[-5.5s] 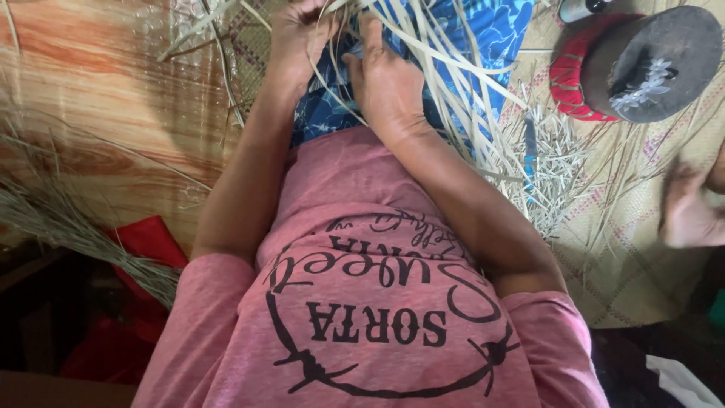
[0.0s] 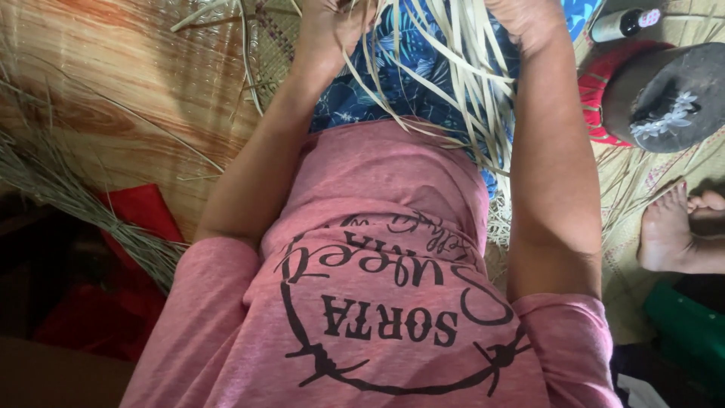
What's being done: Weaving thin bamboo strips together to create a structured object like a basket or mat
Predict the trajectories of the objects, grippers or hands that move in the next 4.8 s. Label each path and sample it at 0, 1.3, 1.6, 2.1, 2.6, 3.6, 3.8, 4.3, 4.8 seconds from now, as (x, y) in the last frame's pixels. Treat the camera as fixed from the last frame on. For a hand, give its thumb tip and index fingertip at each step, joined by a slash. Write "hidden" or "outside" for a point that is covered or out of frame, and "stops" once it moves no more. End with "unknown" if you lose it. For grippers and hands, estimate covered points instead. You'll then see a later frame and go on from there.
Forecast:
partly woven bamboo strip piece: (425, 14) (396, 9) outside outside outside (438, 33) (433, 36) (433, 49) (418, 54)
left hand: outside/(376, 15) (364, 44)/(372, 13) (356, 39)/(361, 17) (365, 57)/(355, 32) outside (418, 16)/(426, 15) (415, 25)/(418, 25) (418, 38)/(421, 35) (403, 35)/(408, 34)

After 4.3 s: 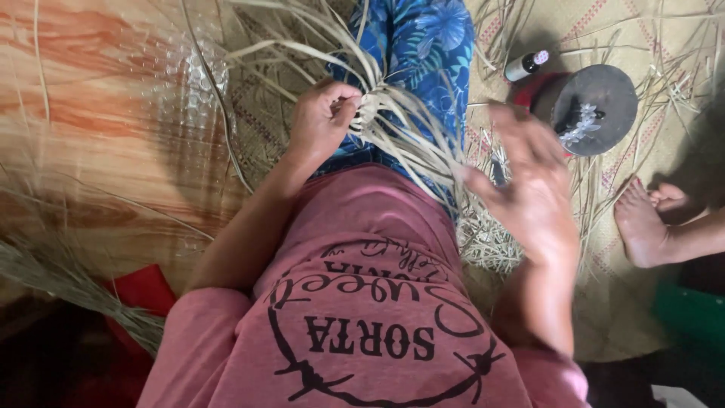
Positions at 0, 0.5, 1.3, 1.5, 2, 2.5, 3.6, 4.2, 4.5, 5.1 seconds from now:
left hand: (357, 102)/(358, 100) (345, 102)/(350, 101) (353, 108)/(351, 105) (351, 109)/(349, 107) (355, 91)/(354, 85) (357, 95)/(359, 91) (360, 96)/(358, 95) (364, 96)/(366, 95) (364, 88)/(364, 82) (339, 90)/(330, 89)
right hand: (443, 168)/(471, 110) (369, 99)/(363, 104) (378, 114)/(376, 103) (383, 99)/(390, 75) (362, 145)/(361, 122) (378, 90)/(375, 89) (400, 160)/(397, 156) (507, 137)/(513, 120) (349, 157)/(382, 102) (400, 155)/(397, 146)

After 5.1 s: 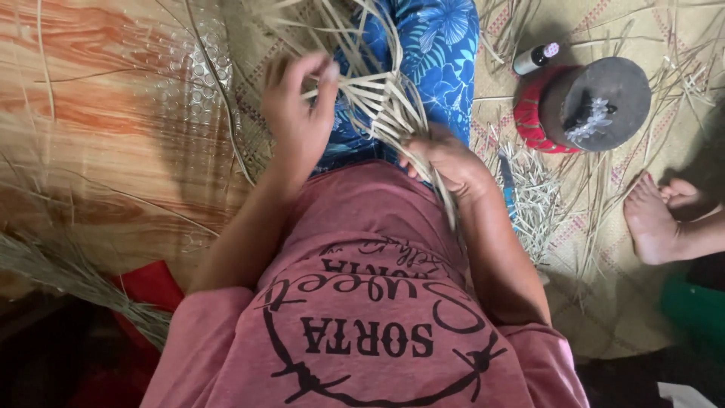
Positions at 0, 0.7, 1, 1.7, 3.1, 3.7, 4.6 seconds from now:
partly woven bamboo strip piece: (385, 93) (384, 85) (381, 79) (394, 78) (410, 36) (368, 84) (370, 80)
left hand: (341, 74)/(332, 72) (370, 109)/(359, 94) (356, 89)/(358, 92) (369, 109)/(370, 102) (326, 84)/(309, 63) (348, 19)/(355, 17) (346, 65)/(346, 70)
right hand: (405, 143)/(401, 134) (395, 122)/(388, 122) (386, 131)/(379, 132) (408, 117)/(393, 118) (419, 78)/(411, 86) (375, 140)/(368, 144) (385, 163)/(379, 150)

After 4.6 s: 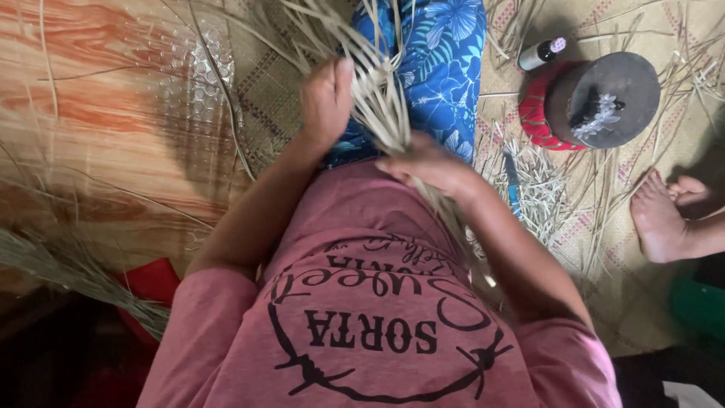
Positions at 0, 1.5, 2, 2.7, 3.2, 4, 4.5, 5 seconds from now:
partly woven bamboo strip piece: (372, 79) (363, 79) (355, 78) (359, 76) (359, 81) (364, 84) (356, 78) (353, 82)
left hand: (348, 65)/(347, 70) (353, 62)/(351, 69) (357, 51)/(345, 68) (361, 50)/(359, 50) (360, 53)/(359, 55) (369, 67)/(366, 68) (339, 72)/(339, 68) (335, 74)/(336, 73)
right hand: (387, 163)/(381, 149) (439, 75)/(422, 55) (386, 73)/(380, 64) (383, 67)/(380, 72) (390, 89)/(389, 94) (391, 97)/(386, 101) (383, 114)/(380, 100) (386, 98)/(382, 63)

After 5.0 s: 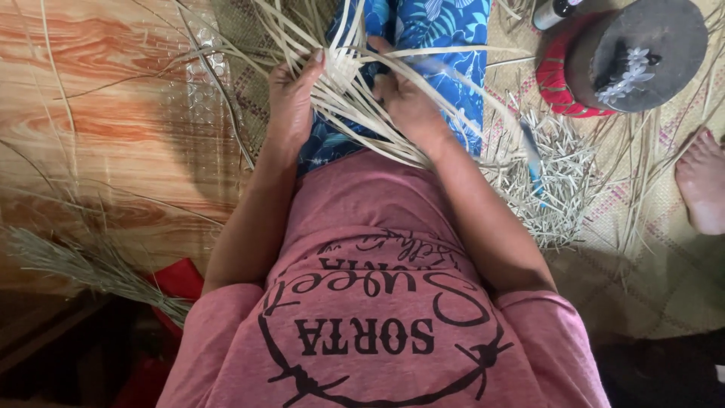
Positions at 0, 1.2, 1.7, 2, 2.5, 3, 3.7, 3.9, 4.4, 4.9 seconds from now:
left hand: (321, 61)/(322, 60) (309, 47)/(328, 50) unknown
right hand: (377, 83)/(370, 44) (364, 76)/(396, 21) (376, 128)/(386, 112) (372, 124)/(384, 111) (369, 121)/(379, 111) (367, 118)/(378, 111) (366, 117)/(373, 110) (367, 117)/(375, 110) (368, 120)/(377, 114) (369, 120)/(379, 115)

